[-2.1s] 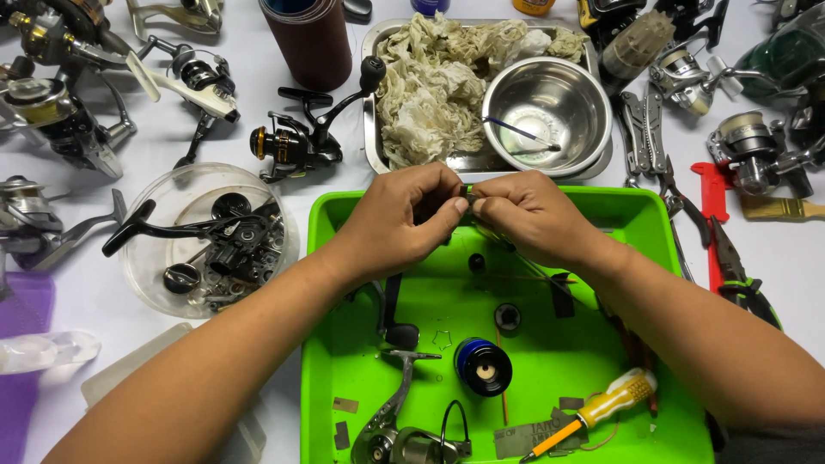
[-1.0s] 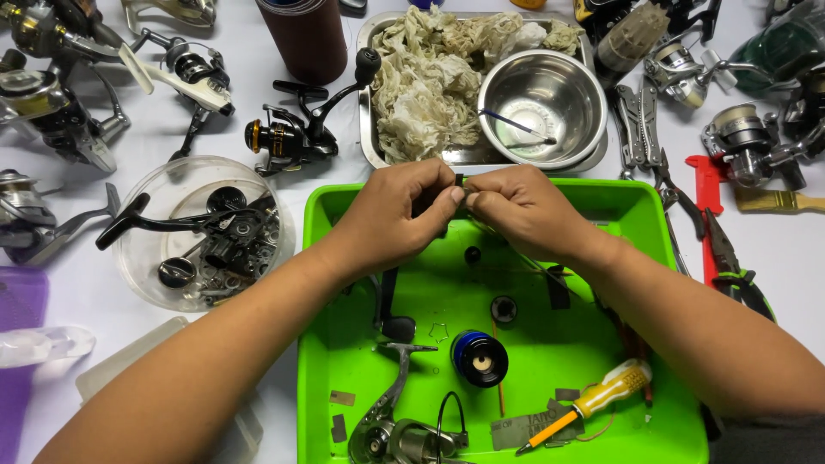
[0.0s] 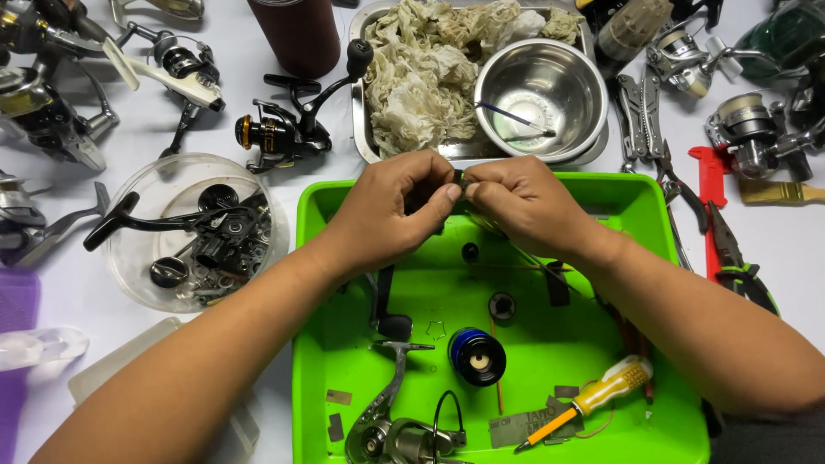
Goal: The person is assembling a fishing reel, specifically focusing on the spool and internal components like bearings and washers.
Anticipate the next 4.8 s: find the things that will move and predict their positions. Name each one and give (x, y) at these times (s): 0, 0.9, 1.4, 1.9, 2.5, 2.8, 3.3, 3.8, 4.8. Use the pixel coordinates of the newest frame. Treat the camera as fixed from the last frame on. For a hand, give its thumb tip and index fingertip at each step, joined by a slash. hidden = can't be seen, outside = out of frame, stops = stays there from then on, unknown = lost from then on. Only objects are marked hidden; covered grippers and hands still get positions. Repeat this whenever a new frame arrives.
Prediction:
small dark piece of sandpaper: (458, 178) (453, 178) (454, 173) (453, 170) (456, 176) (457, 178) (457, 179) (458, 177) (447, 161)
left hand: (453, 186)/(451, 198) (451, 186)/(447, 204) (451, 184)/(449, 198) (450, 179)/(448, 199) (451, 183)/(451, 196) (452, 186)/(453, 197) (452, 190)/(451, 204) (451, 189)/(449, 203) (441, 165)/(442, 179)
right hand: (466, 189)/(495, 214) (463, 194)/(494, 218) (467, 192)/(493, 217) (468, 188)/(493, 216) (469, 186)/(493, 216) (470, 182)/(496, 211) (467, 187)/(493, 215) (467, 185)/(496, 213) (458, 176)/(474, 207)

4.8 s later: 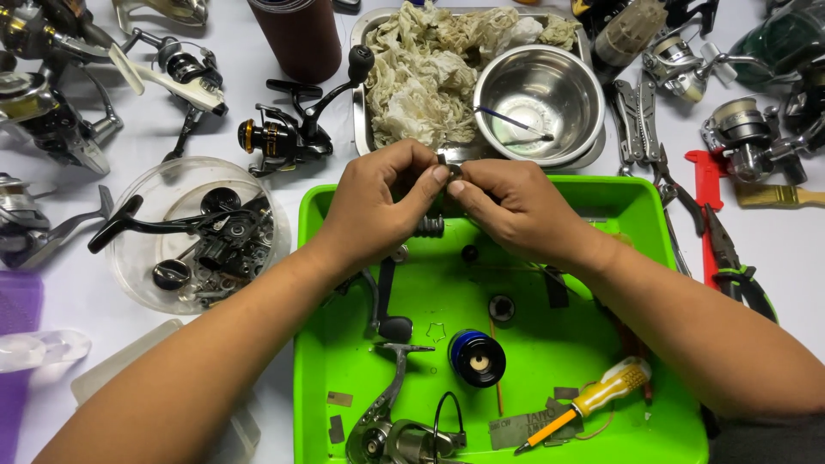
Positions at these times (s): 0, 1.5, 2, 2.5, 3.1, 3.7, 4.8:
small dark piece of sandpaper: (446, 165) (455, 187) (456, 181) (460, 176) (463, 179) (459, 187) (455, 191)
left hand: (440, 168)/(441, 183) (451, 191)/(449, 207) (453, 188)/(451, 205) (454, 189)/(457, 193) (454, 188)/(458, 189) (449, 199)/(454, 191) (448, 197)/(453, 191)
right hand: (457, 180)/(473, 210) (462, 197)/(498, 223) (464, 192)/(497, 221) (464, 190)/(494, 221) (465, 189)/(494, 219) (461, 191)/(493, 220) (459, 196)/(494, 220)

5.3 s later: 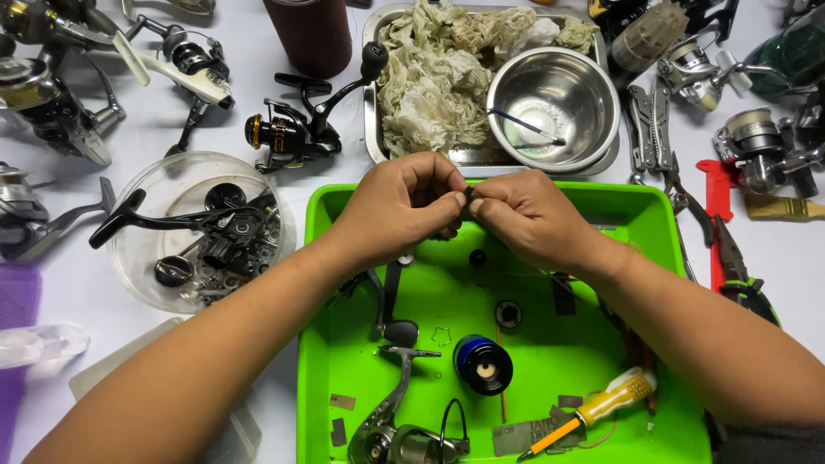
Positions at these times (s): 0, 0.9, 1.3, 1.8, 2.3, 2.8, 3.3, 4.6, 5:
right hand: (471, 198)/(506, 225) (472, 200)/(509, 227) (476, 199)/(508, 228) (473, 200)/(507, 228) (473, 199)/(504, 230) (471, 198)/(497, 229) (471, 198)/(493, 232) (470, 201)/(488, 235) (471, 200)/(485, 234)

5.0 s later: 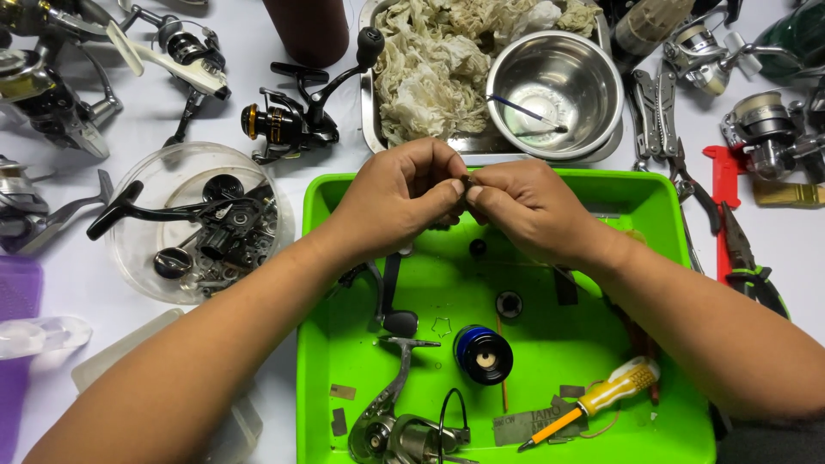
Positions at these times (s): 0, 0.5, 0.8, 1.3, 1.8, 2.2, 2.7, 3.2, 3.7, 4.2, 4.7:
small dark piece of sandpaper: (465, 183) (463, 189) (465, 178) (463, 167) (461, 160) (466, 165) (466, 171) (467, 174) (463, 173) stops
left hand: (461, 191)/(469, 182) (459, 194)/(466, 182) (461, 186)/(466, 181) (455, 167)/(459, 163) (455, 168)/(458, 170) (457, 174)/(460, 170) (460, 178)/(464, 175) (461, 181)/(467, 176) (461, 175)/(465, 172) stops
right hand: (470, 189)/(484, 223) (472, 185)/(488, 222) (470, 187)/(488, 222) (473, 170)/(478, 201) (481, 151)/(469, 169) (477, 165)/(469, 181) (475, 179)/(480, 206) (473, 179)/(483, 208) (470, 178)/(483, 209) (468, 178)/(476, 207) (466, 179)/(467, 207)

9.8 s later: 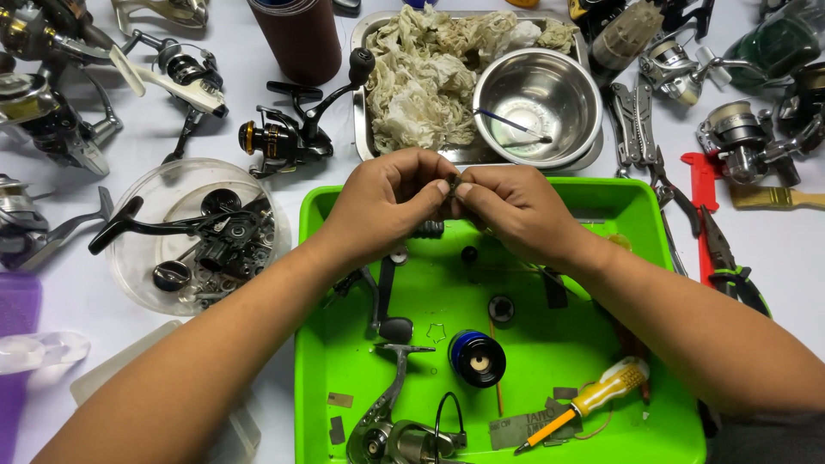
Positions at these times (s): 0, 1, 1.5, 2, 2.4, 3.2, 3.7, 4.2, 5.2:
left hand: (447, 186)/(458, 179) (453, 196)/(458, 198) (452, 191)/(456, 193) (446, 177)/(449, 179) (453, 192)/(457, 193) stops

